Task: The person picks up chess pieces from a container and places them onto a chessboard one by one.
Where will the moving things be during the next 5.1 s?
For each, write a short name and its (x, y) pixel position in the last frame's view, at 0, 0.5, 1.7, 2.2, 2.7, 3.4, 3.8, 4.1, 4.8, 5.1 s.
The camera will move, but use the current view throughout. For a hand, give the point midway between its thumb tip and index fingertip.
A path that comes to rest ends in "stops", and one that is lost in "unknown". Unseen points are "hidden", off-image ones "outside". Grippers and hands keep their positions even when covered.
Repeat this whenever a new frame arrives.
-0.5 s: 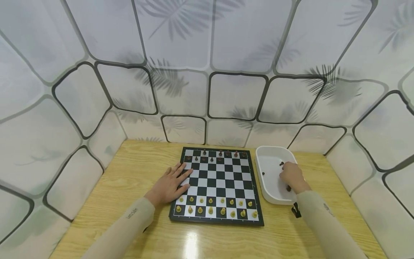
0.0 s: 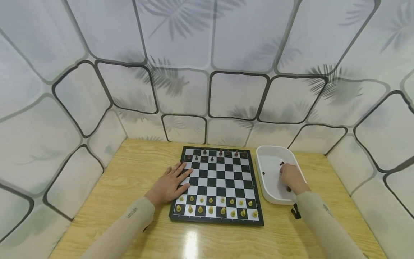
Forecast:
dark brown chess queen: hidden (277, 172) (268, 159) (255, 150) (241, 145) (227, 141) (222, 142) (219, 143) (214, 148) (213, 149)
right hand: (283, 174) (276, 173) (266, 159) (253, 151) (239, 146) (225, 143) (221, 143) (218, 144) (212, 148) (212, 149)

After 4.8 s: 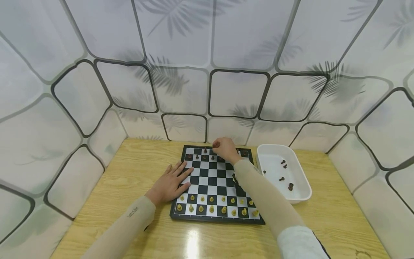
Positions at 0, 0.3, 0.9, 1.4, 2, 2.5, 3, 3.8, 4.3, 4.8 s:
right hand: (213, 147) (213, 149) (213, 149) (213, 149) (215, 145) (236, 142) (268, 150) (279, 170) (281, 177) (278, 179)

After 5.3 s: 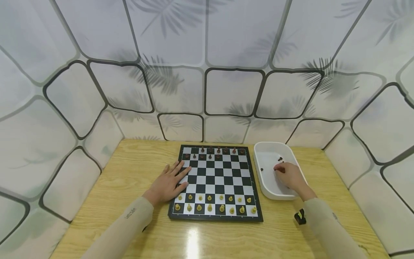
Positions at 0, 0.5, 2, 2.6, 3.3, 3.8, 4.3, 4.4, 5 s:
dark brown chess pawn: (275, 169) (268, 157) (229, 150) (226, 153) (227, 156) stops
right hand: (275, 171) (267, 158) (229, 151) (226, 154) (227, 156) (226, 156) (227, 155) (227, 154) (248, 154)

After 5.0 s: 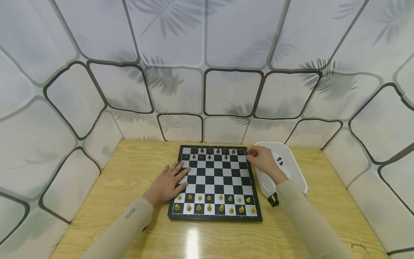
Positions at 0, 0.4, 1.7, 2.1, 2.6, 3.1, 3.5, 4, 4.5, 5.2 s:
dark brown chess knight: (287, 184) (287, 184) (283, 178) (280, 177) (278, 178) (273, 168) (267, 161) (257, 154) (246, 150) (232, 145)
right hand: (247, 154) (269, 161) (281, 179) (279, 178) (278, 180) (271, 169) (266, 161) (256, 155) (245, 147) (230, 144)

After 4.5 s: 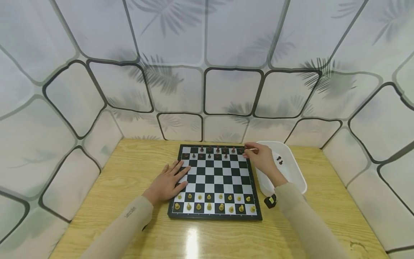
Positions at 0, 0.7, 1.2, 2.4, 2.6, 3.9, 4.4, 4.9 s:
dark brown chess knight: (246, 150) (232, 145) (216, 140) (195, 144) (195, 145) (194, 148) stops
right hand: (245, 147) (230, 144) (213, 141) (193, 144) (193, 145) (192, 147) (199, 138) (227, 135)

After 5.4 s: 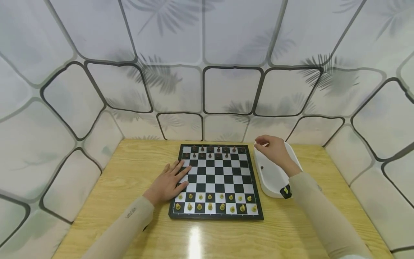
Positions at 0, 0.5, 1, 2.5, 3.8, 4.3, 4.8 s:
small dark brown chess piece: (262, 168) (262, 168) (262, 168) (262, 166) (259, 151) (241, 143) (218, 139)
right hand: (255, 142) (264, 157) (262, 164) (261, 166) (259, 151) (239, 145) (216, 141)

